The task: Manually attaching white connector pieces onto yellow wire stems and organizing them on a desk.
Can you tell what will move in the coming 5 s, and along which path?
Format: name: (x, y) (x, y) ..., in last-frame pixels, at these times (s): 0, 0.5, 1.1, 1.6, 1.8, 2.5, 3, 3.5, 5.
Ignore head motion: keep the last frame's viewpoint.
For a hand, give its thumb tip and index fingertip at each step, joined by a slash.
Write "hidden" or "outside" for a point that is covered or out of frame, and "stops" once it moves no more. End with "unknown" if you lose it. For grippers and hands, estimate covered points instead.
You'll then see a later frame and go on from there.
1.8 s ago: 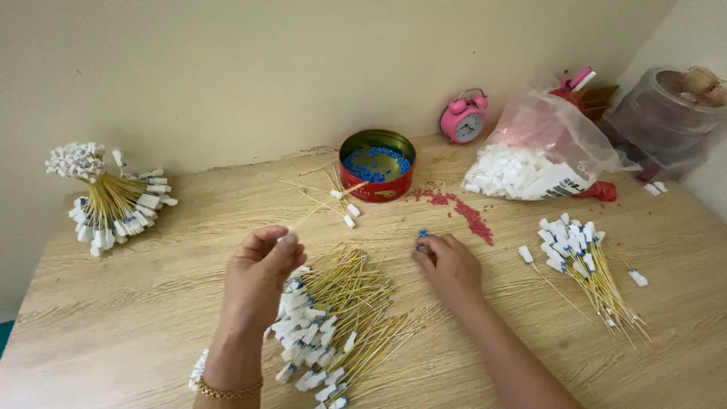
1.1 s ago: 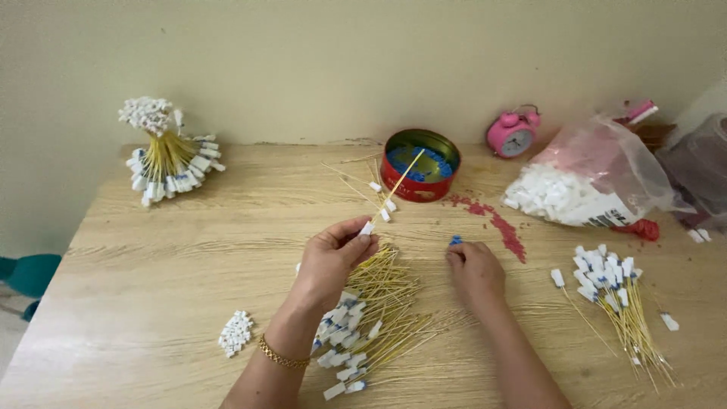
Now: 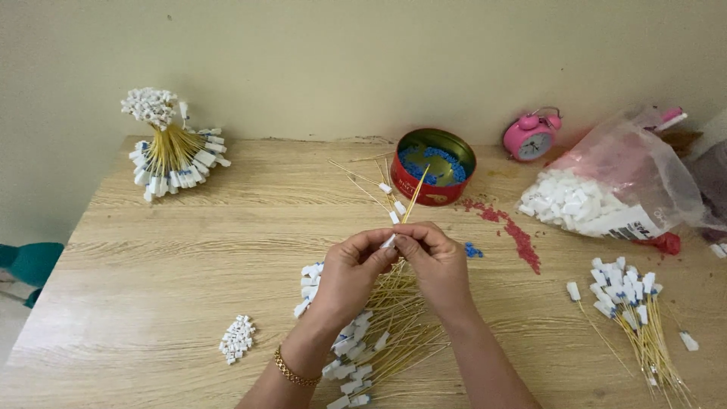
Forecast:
yellow wire with white connector: (407, 215) (408, 217) (402, 229) hidden hidden hidden hidden hidden hidden
yellow wire with white connector: (373, 183) (373, 183) (373, 183) (373, 183) (380, 183) (364, 202) (350, 218) (419, 216) (410, 224)
left hand: (391, 249)/(397, 235) (391, 248)/(397, 234) (382, 253)/(387, 242) (386, 210)/(375, 196) (407, 196)/(394, 176) (343, 183)/(340, 172) (344, 223)/(349, 210) (382, 240)/(387, 223) (395, 251)/(398, 233)
right hand: (400, 237)/(393, 231) (402, 242)/(395, 232) (397, 258)/(386, 241) (483, 268)/(481, 257) (489, 270)/(489, 261) (488, 266)/(497, 254) (481, 262)/(487, 259) (418, 242)/(415, 230) (399, 254)/(393, 233)

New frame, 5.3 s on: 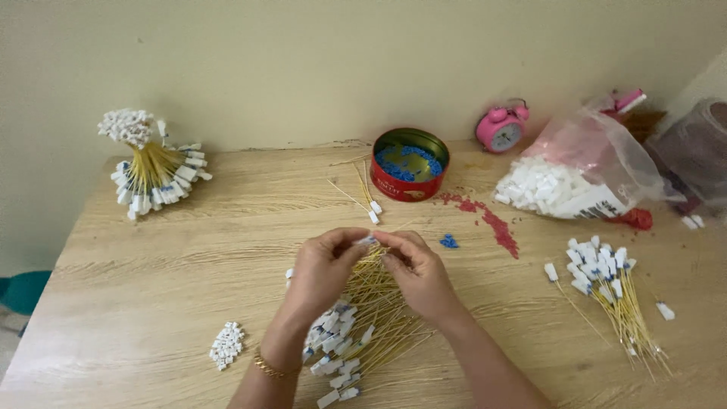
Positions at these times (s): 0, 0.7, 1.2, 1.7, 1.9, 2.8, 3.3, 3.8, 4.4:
yellow wire with white connector: (362, 207) (351, 202) (328, 194) (380, 186) (378, 183) (383, 191) (378, 201) hidden hidden
left hand: (361, 249)/(371, 239) (395, 223)/(377, 194) (340, 208)/(332, 193) (364, 219)/(369, 210) (362, 215)/(367, 204) (375, 221)/(376, 207) (360, 225)/(366, 213) (346, 251)/(336, 241) (376, 215)/(358, 207)
right hand: (384, 257)/(376, 232) (461, 247)/(464, 242) (458, 243)/(464, 242) (389, 235)/(385, 225) (380, 218)/(374, 209) (385, 210)/(378, 199) (380, 225)/(366, 209) (457, 234)/(459, 231) (444, 233)/(452, 237)

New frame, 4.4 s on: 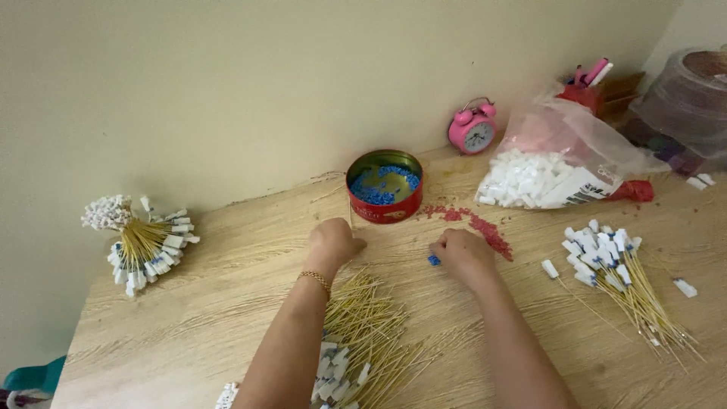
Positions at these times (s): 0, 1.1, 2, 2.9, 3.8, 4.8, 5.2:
yellow wire with white connector: (351, 225) (339, 219) (359, 227) (353, 232) (362, 236) (360, 234) (332, 275)
left hand: (363, 244)/(345, 240) (326, 258)/(340, 250) (340, 265)/(347, 250) (349, 272)/(350, 255) (347, 271)/(351, 256) (345, 265)/(348, 253) (326, 278)/(327, 273)
right hand: (432, 248)/(442, 250) (361, 249)/(356, 245) (362, 250)/(359, 246) (357, 257)/(354, 250) (361, 259)/(355, 255) (361, 269)/(351, 250) (365, 269)/(353, 260)

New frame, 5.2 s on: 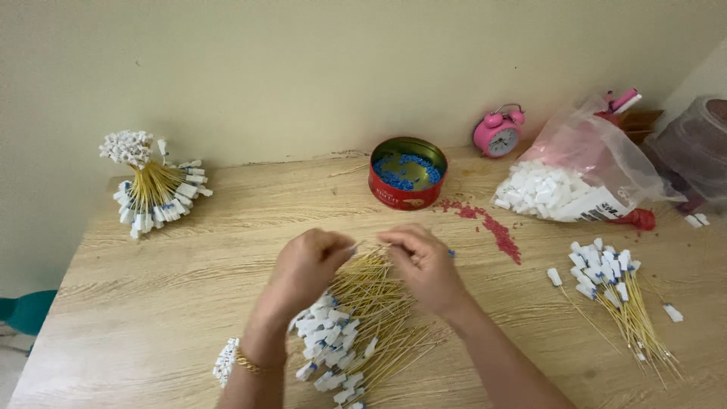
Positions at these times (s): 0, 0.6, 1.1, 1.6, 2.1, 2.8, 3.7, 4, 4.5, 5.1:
yellow wire with white connector: hidden hidden hidden (395, 206) (376, 259) (393, 268) (387, 251) (388, 251) (389, 244) (380, 221)
left hand: (351, 248)/(351, 243) (362, 178)/(352, 174) (318, 180)/(309, 186) (373, 267)/(374, 266) (374, 257)/(380, 242) (387, 267)/(394, 260) (356, 246)/(364, 241) (354, 245)/(365, 239) (351, 242)/(361, 236) (343, 241)/(351, 229)
right hand: (391, 246)/(380, 235) (431, 271)/(430, 267) (441, 268)/(433, 267) (389, 215)/(370, 209) (383, 278)/(376, 284) (457, 254)/(451, 255) (464, 255)/(465, 251) (478, 258)/(477, 251) (441, 245)/(445, 241) (425, 246)/(424, 244)

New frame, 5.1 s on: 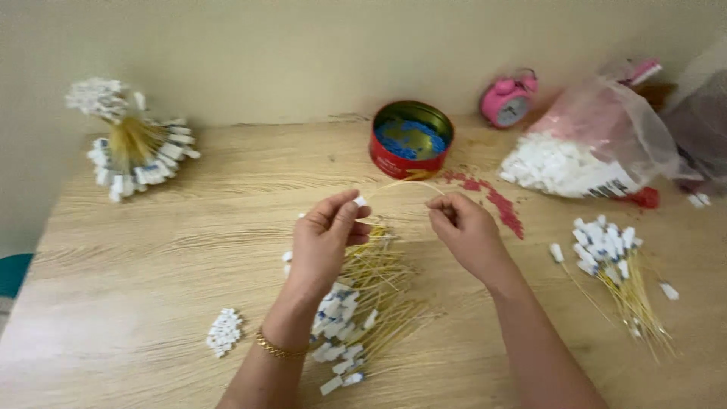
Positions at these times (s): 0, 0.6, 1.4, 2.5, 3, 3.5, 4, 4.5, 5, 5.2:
large pile of yellow wires with connectors: (358, 301) (358, 301) (358, 301) (358, 301) (358, 301) (358, 301) (358, 301) (355, 302) (366, 279) (358, 256)
left hand: (351, 205)/(358, 194) (366, 210)/(375, 204) (382, 215)/(387, 210) (337, 236)/(331, 234) (336, 235)/(323, 224) (324, 221)/(318, 216) (324, 223)/(321, 214) (347, 296)/(314, 270) (399, 327)/(376, 294) (391, 304)/(363, 266)
right hand: (432, 215)/(431, 212) (397, 212)/(391, 208) (389, 214)/(384, 204) (444, 249)/(445, 238) (447, 210)/(453, 213) (429, 125)/(424, 115) (388, 395)/(377, 359) (378, 301)/(376, 282) (348, 255)/(341, 242) (339, 234)/(330, 224)

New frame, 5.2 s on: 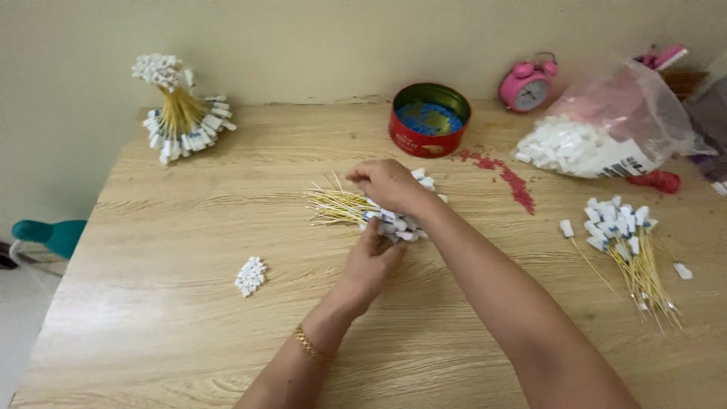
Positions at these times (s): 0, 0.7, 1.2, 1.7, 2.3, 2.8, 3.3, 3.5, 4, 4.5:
large pile of yellow wires with connectors: (375, 208) (378, 187) (384, 174) (383, 181) stops
yellow wire with white connector: hidden hidden hidden (392, 232) (347, 244) (361, 223) (362, 219) (362, 217) (374, 214) (369, 218)
left hand: (403, 247)/(380, 218) (367, 233)/(357, 198) (353, 228)/(347, 197) (381, 237)/(382, 228) (367, 239)/(368, 241) (355, 230)/(364, 224) (350, 225)/(360, 219) (352, 224)/(360, 221) (299, 240)/(282, 212) (276, 265)/(263, 245)
right hand: (359, 188)/(351, 180) (399, 213)/(409, 171) (380, 218)/(387, 204) (400, 239)/(401, 228) (440, 226)/(439, 199) (371, 225)/(372, 223) (369, 222)/(369, 223) (367, 221)/(368, 223) (382, 221)/(384, 222) (376, 228)/(378, 233)

